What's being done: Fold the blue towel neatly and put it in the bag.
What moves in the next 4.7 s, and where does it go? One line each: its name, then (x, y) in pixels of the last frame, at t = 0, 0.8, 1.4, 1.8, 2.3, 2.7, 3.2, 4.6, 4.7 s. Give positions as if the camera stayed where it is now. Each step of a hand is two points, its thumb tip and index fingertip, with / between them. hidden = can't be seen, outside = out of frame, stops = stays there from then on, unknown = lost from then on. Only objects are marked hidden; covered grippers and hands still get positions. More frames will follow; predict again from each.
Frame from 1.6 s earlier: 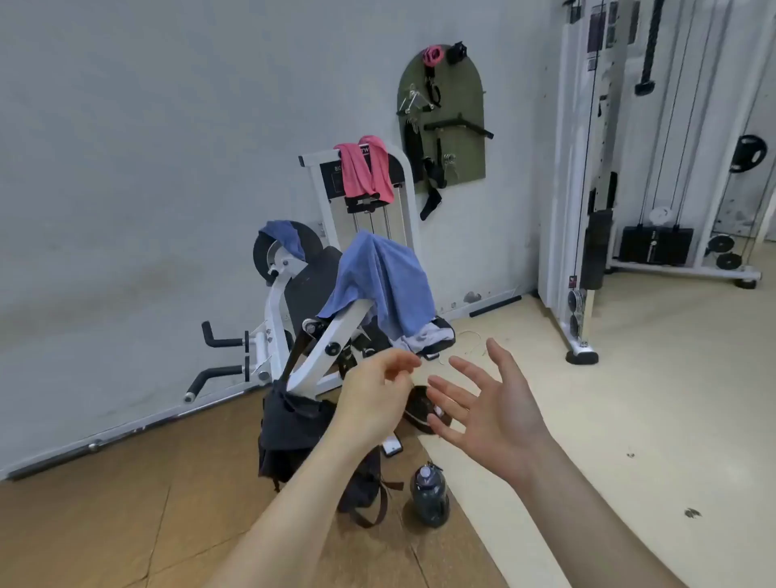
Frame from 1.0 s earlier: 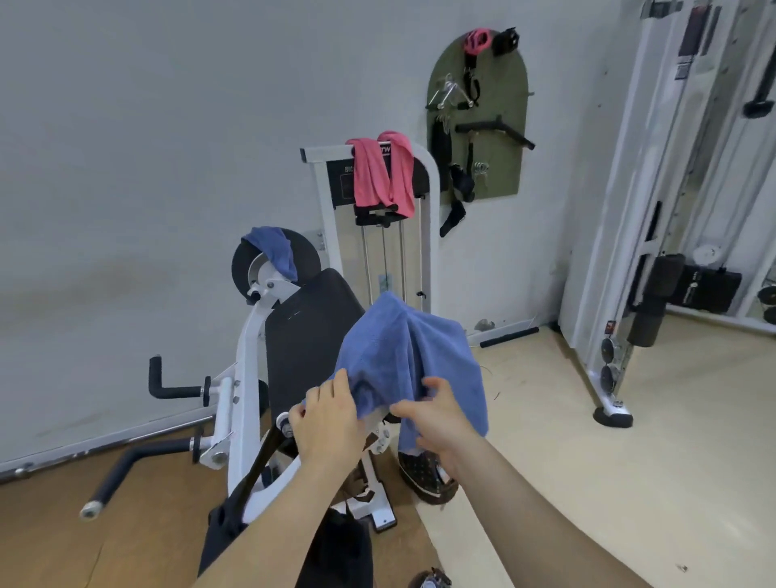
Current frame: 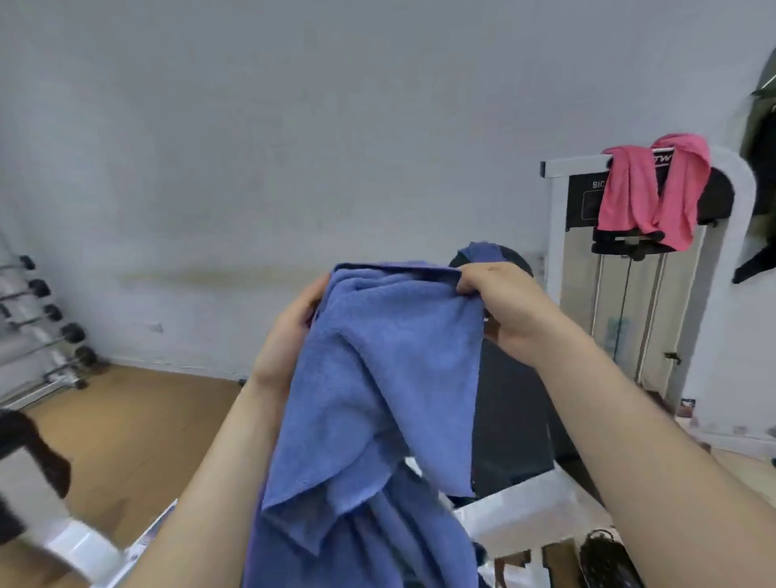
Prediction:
blue towel: (370, 418) (127, 433) (243, 327) (302, 309) (330, 295) (393, 326) (468, 343) stops
left hand: (339, 283)/(364, 295) (66, 449)/(83, 436) (255, 319)/(243, 325) (320, 287)/(317, 295) (347, 305)/(351, 308) (426, 315)/(422, 314) (518, 308)/(520, 310) (514, 363)/(528, 367) (521, 368)/(533, 370)
right hand: (457, 293)/(460, 303) (196, 329)/(186, 342) (273, 327)/(277, 315) (346, 302)/(342, 313) (372, 307)/(379, 328) (446, 375)/(432, 382) (535, 385)/(536, 400) (540, 386)/(556, 381) (532, 389)/(551, 383)

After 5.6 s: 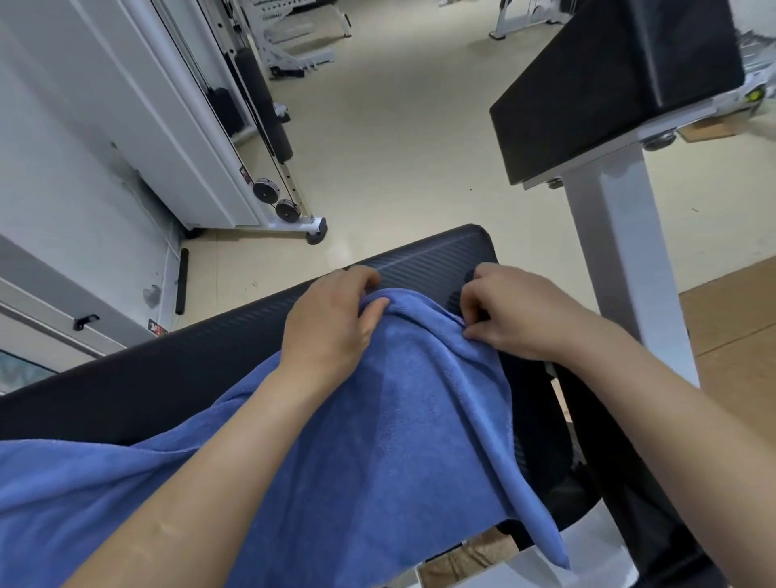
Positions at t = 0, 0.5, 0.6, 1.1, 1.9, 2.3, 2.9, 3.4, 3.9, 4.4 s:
blue towel: (327, 473) (337, 455) (335, 461) (327, 475) (283, 487) (222, 479) (179, 532) (164, 546) (118, 576) (330, 476)
left hand: (378, 294)/(376, 287) (391, 261)/(384, 263) (418, 256)/(410, 254) (425, 255)/(416, 246) outside outside outside outside outside outside/(435, 510)
right hand: (465, 330)/(474, 326) (509, 282)/(494, 259) (520, 370)/(507, 345) (498, 467)/(505, 418) (201, 388)/(202, 388) (156, 351)/(150, 335) outside outside outside (383, 328)/(355, 280)

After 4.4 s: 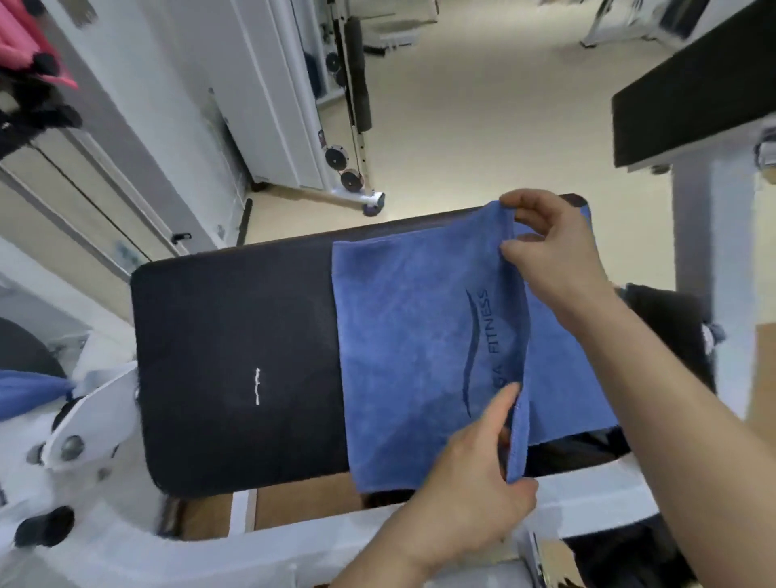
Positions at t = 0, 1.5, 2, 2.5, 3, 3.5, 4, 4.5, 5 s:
blue towel: (455, 346) (412, 357) (416, 363) (415, 362) (421, 357) (420, 354) (398, 343) (308, 412) (331, 364)
left hand: (542, 472)/(541, 377) (322, 294)/(323, 284) (463, 235)/(462, 230) (476, 239)/(479, 231) (476, 237)/(481, 224) (451, 206)/(452, 200) (252, 211)/(248, 208) (107, 294)/(108, 300) (193, 269)/(191, 267)
right hand: (514, 246)/(502, 203) (471, 257)/(461, 237) (486, 242)/(477, 232) (486, 232)/(481, 234) (484, 235)/(491, 226) (477, 312)/(495, 322) (516, 310)/(520, 330) (464, 278)/(450, 274) (399, 245)/(405, 238)

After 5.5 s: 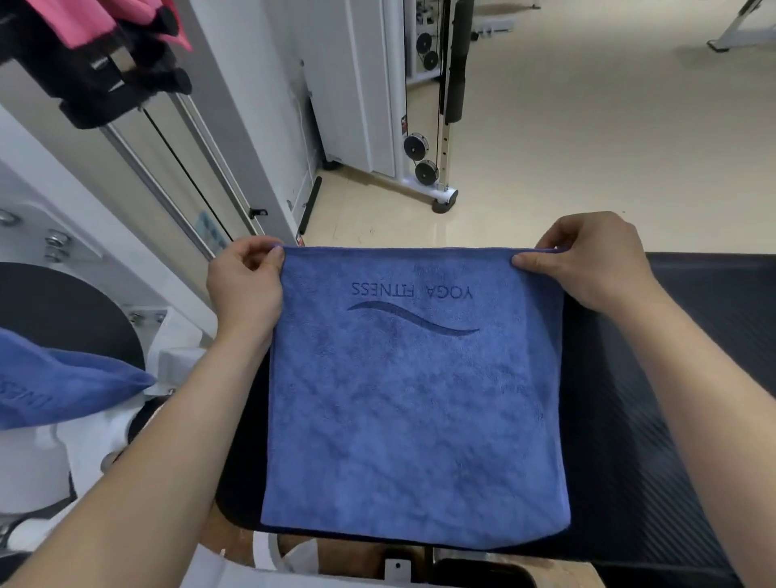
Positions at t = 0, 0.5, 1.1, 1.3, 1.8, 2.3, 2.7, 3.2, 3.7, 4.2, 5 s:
blue towel: (416, 390) (416, 383) (411, 394) (409, 397) (411, 406) (410, 408) (413, 399) (414, 395) (415, 430) (411, 399) (419, 406)
left hand: (278, 249)/(284, 244) (269, 449)/(266, 434) (280, 509)/(287, 523) (265, 515)/(271, 519) (265, 520)/(260, 496) (265, 523)/(272, 518) (307, 563)/(322, 547) (330, 536)/(340, 529) (303, 566)/(307, 573) (283, 344)/(286, 342) (299, 368)/(299, 368)
right hand: (511, 257)/(537, 259) (573, 432)/(590, 402) (548, 544)/(551, 562) (550, 525)/(565, 560) (540, 563)/(541, 553) (546, 530)/(560, 527) (495, 565)/(477, 546) (497, 554)/(478, 535) (499, 555)/(499, 555) (527, 320)/(525, 325) (537, 347)/(541, 327)

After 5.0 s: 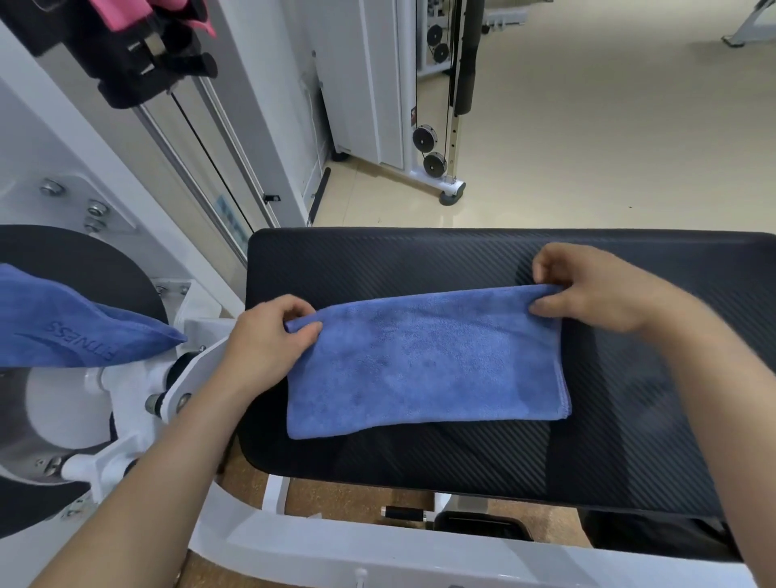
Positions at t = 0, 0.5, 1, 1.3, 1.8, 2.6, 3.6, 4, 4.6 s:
blue towel: (427, 360) (405, 356) (394, 355) (393, 356) (396, 352) (398, 373) (392, 383) (394, 380) (394, 393)
left hand: (318, 327)/(319, 326) (353, 448)/(340, 448) (339, 461)/(336, 438) (336, 463)/(338, 445) (372, 479)/(398, 460) (361, 488)/(385, 460) (353, 326)/(350, 325) (357, 329)/(346, 325) (385, 370)/(382, 317)
right hand: (536, 308)/(540, 290) (387, 210)/(362, 192) (451, 367)/(472, 336) (438, 415)/(453, 396) (454, 426)/(434, 400) (426, 486)/(432, 485) (419, 328)/(424, 309) (421, 324)/(430, 314) (419, 346)/(415, 333)

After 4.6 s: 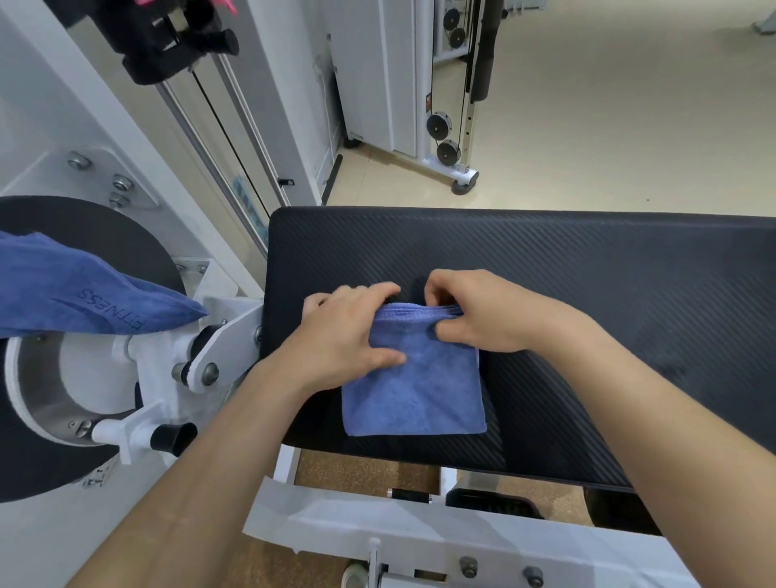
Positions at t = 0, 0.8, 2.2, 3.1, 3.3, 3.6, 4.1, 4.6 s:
blue towel: (413, 370) (485, 370) (478, 394) (487, 370) (476, 365) (474, 363) (549, 410) (628, 497)
left hand: (404, 347)/(402, 295) (447, 396)/(451, 405) (447, 397)/(447, 394) (465, 357)/(464, 345) (441, 391)/(459, 344) (437, 387)/(441, 334) (561, 497)/(534, 402) (669, 567)/(607, 484)
right hand: (439, 324)/(435, 311) (510, 426)/(510, 403) (524, 396)/(522, 397) (524, 352)/(541, 335) (522, 351)/(531, 327) (504, 395)/(500, 345) (599, 393)/(596, 394) (657, 494)/(597, 452)

